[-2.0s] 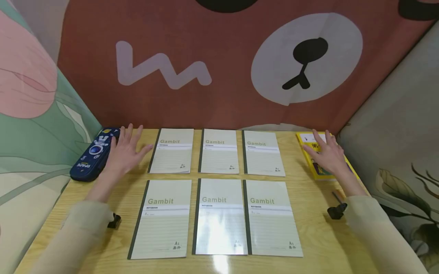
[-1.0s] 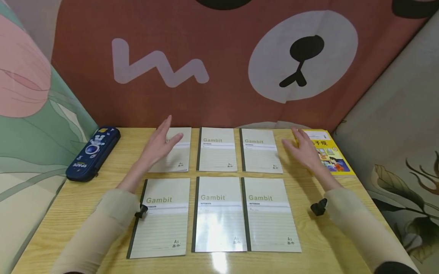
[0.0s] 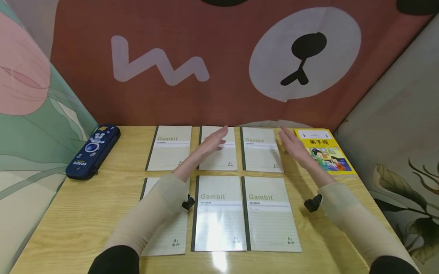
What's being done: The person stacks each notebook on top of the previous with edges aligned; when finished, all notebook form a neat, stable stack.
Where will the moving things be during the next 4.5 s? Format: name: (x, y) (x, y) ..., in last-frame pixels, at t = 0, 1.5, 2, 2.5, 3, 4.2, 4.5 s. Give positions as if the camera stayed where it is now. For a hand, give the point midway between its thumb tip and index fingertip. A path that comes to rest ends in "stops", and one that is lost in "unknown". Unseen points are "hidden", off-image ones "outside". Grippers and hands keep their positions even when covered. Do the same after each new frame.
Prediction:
cream Gambit notebook: (261, 149) (263, 148) (252, 143) (229, 141) (219, 145) stops
left hand: (229, 127) (245, 145) (234, 139) (213, 138) (202, 145) (201, 149) (201, 149)
right hand: (283, 128) (280, 142) (270, 136) (249, 135) (236, 138) (235, 140) (235, 145)

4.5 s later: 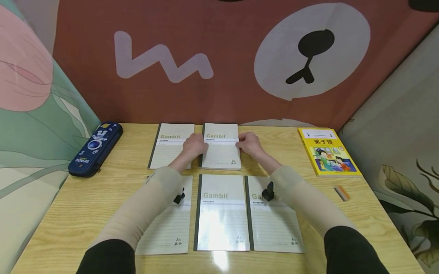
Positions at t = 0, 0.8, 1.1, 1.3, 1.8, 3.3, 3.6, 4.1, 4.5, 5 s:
cream Gambit notebook: (172, 145) (172, 145) (172, 145) (172, 145) (172, 145) (171, 146) (174, 144) (197, 143) (210, 142) (219, 142)
left hand: (204, 148) (206, 146) (205, 145) (201, 136) (167, 127) (156, 141) (160, 140) (181, 140) (193, 139) (202, 138)
right hand: (238, 144) (238, 142) (238, 141) (239, 135) (218, 123) (194, 140) (198, 139) (218, 138) (230, 137) (238, 136)

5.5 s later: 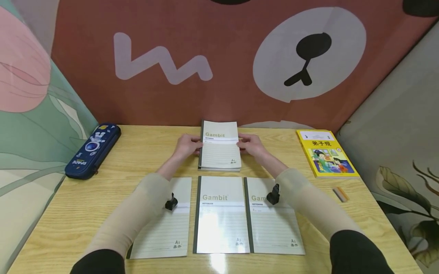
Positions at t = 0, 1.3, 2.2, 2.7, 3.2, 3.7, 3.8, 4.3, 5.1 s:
left hand: (204, 141) (205, 145) (204, 144) (202, 138) (227, 146) (254, 169) (256, 171) (258, 175) (254, 175)
right hand: (238, 138) (238, 140) (238, 142) (243, 141) (264, 150) (284, 166) (286, 168) (285, 178) (292, 181)

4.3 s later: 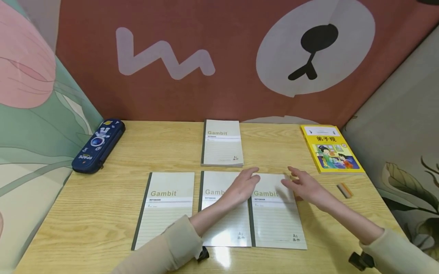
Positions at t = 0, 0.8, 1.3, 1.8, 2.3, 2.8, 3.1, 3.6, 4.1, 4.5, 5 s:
cream Gambit notebook: (276, 210) (276, 210) (278, 208) (279, 203) (276, 182) (259, 161) (245, 151) (231, 139) (226, 135) (223, 136) (222, 140)
left hand: (260, 171) (256, 171) (255, 173) (252, 170) (249, 159) (237, 145) (224, 135) (211, 128) (209, 128) (206, 130) (207, 134)
right hand: (288, 174) (295, 178) (295, 181) (295, 178) (292, 156) (279, 140) (265, 136) (251, 127) (245, 126) (241, 128) (239, 132)

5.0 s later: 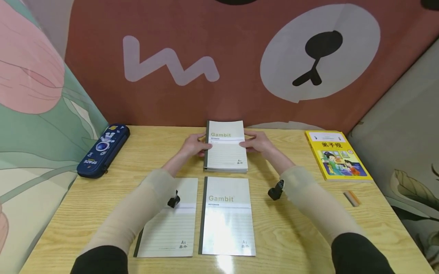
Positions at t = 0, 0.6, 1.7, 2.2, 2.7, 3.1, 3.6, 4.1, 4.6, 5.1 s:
cream Gambit notebook: (227, 215) (227, 215) (227, 215) (227, 215) (227, 215) (227, 215) (227, 215) (226, 213) (230, 211) (230, 185)
left hand: (210, 139) (210, 140) (211, 141) (205, 139) (196, 157) (198, 175) (207, 183) (204, 184) (208, 186) (210, 169)
right hand: (243, 137) (242, 139) (244, 140) (250, 138) (258, 160) (258, 178) (251, 188) (251, 190) (249, 190) (250, 168)

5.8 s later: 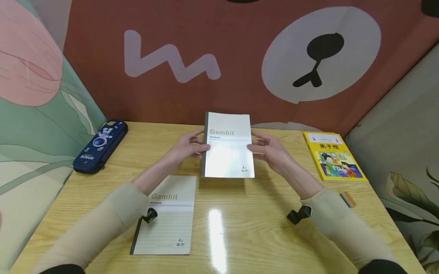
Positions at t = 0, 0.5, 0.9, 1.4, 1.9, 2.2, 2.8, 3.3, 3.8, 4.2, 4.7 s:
left hand: (209, 137) (209, 131) (209, 135) (210, 138) (210, 138) (210, 138) (210, 137) (206, 137) (187, 144) (163, 152) (151, 166)
right hand: (250, 139) (246, 134) (243, 137) (242, 139) (243, 139) (244, 140) (243, 141) (247, 139) (245, 141) (230, 160) (208, 185)

